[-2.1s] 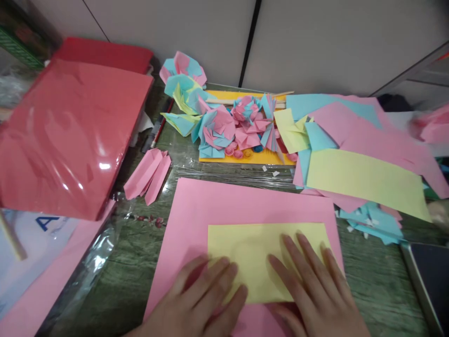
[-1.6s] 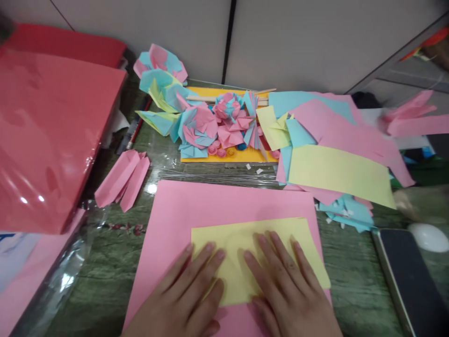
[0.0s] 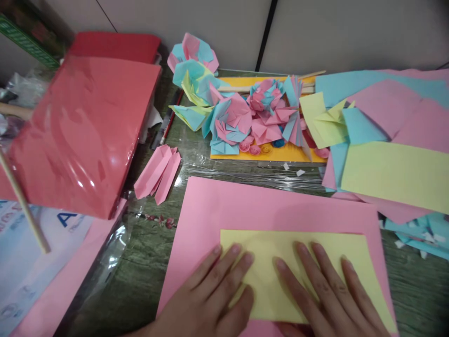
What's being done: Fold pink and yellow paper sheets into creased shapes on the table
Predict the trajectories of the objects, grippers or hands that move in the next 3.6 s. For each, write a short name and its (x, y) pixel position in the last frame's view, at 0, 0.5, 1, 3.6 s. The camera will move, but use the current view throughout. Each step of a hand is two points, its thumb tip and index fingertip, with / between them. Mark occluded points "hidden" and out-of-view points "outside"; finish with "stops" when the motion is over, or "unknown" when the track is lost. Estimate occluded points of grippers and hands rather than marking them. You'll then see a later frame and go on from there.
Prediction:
left hand: (238, 303)/(247, 292) (237, 301)/(247, 291) (238, 301)/(246, 290) (236, 293)/(251, 284)
right hand: (279, 307)/(279, 264) (282, 303)/(280, 264) (279, 306)/(278, 264) (278, 322)/(277, 261)

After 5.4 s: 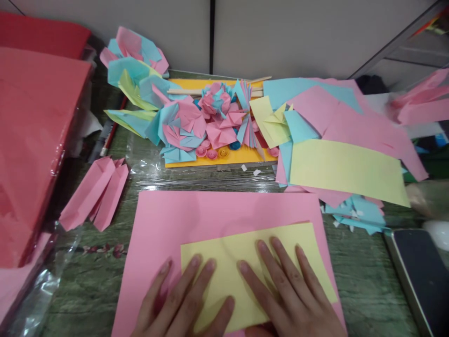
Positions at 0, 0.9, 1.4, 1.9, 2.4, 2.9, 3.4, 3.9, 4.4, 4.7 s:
yellow paper sheet: (254, 275) (262, 294) (253, 294) (260, 304) (261, 305) (259, 312) (259, 312) (259, 312) (256, 311) outside
left hand: (217, 328)/(232, 300) outside/(263, 330) outside/(260, 331) outside/(258, 329) outside/(258, 332) outside outside outside outside/(213, 331) outside
right hand: (245, 327)/(240, 265) (246, 313)/(242, 268) (293, 314)/(299, 280) outside/(366, 313) outside/(315, 318) outside/(315, 318) outside/(270, 333) outside/(304, 331) outside/(319, 335) outside

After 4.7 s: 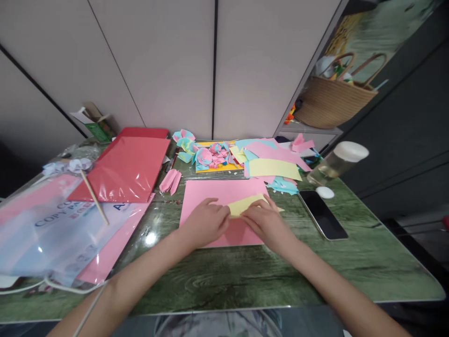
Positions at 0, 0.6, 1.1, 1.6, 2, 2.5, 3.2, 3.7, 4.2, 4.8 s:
yellow paper sheet: (243, 206) (231, 215) (228, 215) (229, 214) (231, 217) (230, 208) (240, 225) (243, 233) (222, 209) (235, 228)
left hand: (226, 216)/(226, 219) (215, 189)/(211, 195) (213, 194)/(212, 198) (213, 193)/(212, 198) (215, 194)/(214, 199) (214, 192)/(210, 197) (228, 203)/(225, 209) (230, 206)/(226, 211) (209, 190)/(205, 194) (222, 203)/(219, 207)
right hand: (245, 218)/(242, 219) (258, 199)/(263, 204) (248, 195)/(244, 194) (235, 196)/(239, 199) (265, 203)/(270, 206) (260, 199)/(267, 207) (245, 208)/(242, 209) (249, 212)/(249, 215) (270, 202)/(273, 205) (250, 210)/(247, 212)

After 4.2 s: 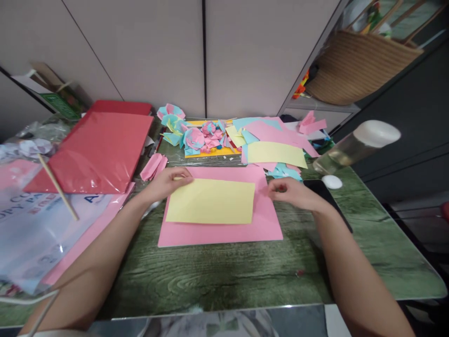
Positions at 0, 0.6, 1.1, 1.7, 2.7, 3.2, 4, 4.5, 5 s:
yellow paper sheet: (212, 202) (226, 225) (216, 211) (221, 220) (229, 223) (221, 232) (245, 208) (228, 228) (235, 220)
left hand: (196, 180)/(193, 185) (211, 196)/(209, 200) (196, 183)/(194, 187) (205, 192)/(204, 196) (207, 199)/(209, 200) (221, 209)/(222, 212) (185, 177)/(186, 180) (220, 205)/(223, 207) (211, 202)/(214, 204)
right hand: (268, 195)/(272, 198) (245, 204)/(241, 206) (261, 200)/(263, 202) (248, 203)/(248, 205) (247, 203)/(247, 206) (235, 209)/(236, 210) (263, 191)/(264, 193) (244, 207)/(244, 208) (252, 200)/(254, 201)

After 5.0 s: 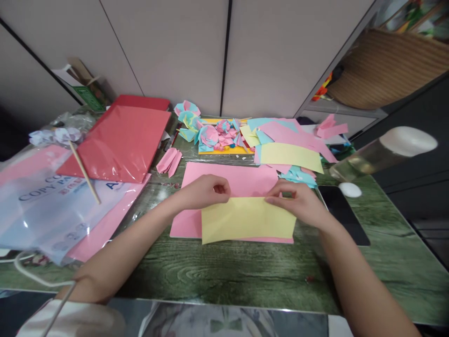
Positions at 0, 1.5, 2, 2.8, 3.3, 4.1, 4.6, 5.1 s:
yellow paper sheet: (247, 218) (258, 207) (259, 193) (258, 257) (232, 214) (232, 214) (233, 211) (232, 209)
left hand: (224, 197)/(227, 200) (213, 184)/(214, 186) (227, 183)/(224, 171) (231, 217)/(240, 207) (214, 175)/(217, 168) unknown
right hand: (266, 199)/(267, 201) (279, 190)/(279, 192) (278, 184)/(280, 185) (248, 203)/(231, 197) (261, 182)/(263, 171) (262, 182)/(255, 181) stops

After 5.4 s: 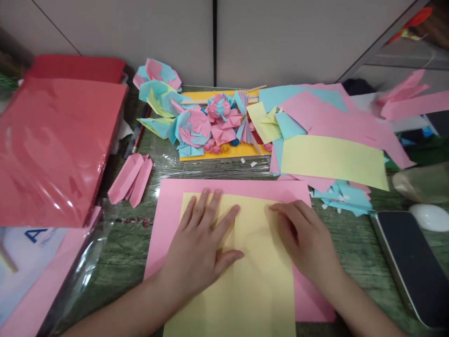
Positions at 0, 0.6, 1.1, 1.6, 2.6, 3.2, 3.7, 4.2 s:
yellow paper sheet: (234, 267) (235, 261) (235, 258) (235, 258) stops

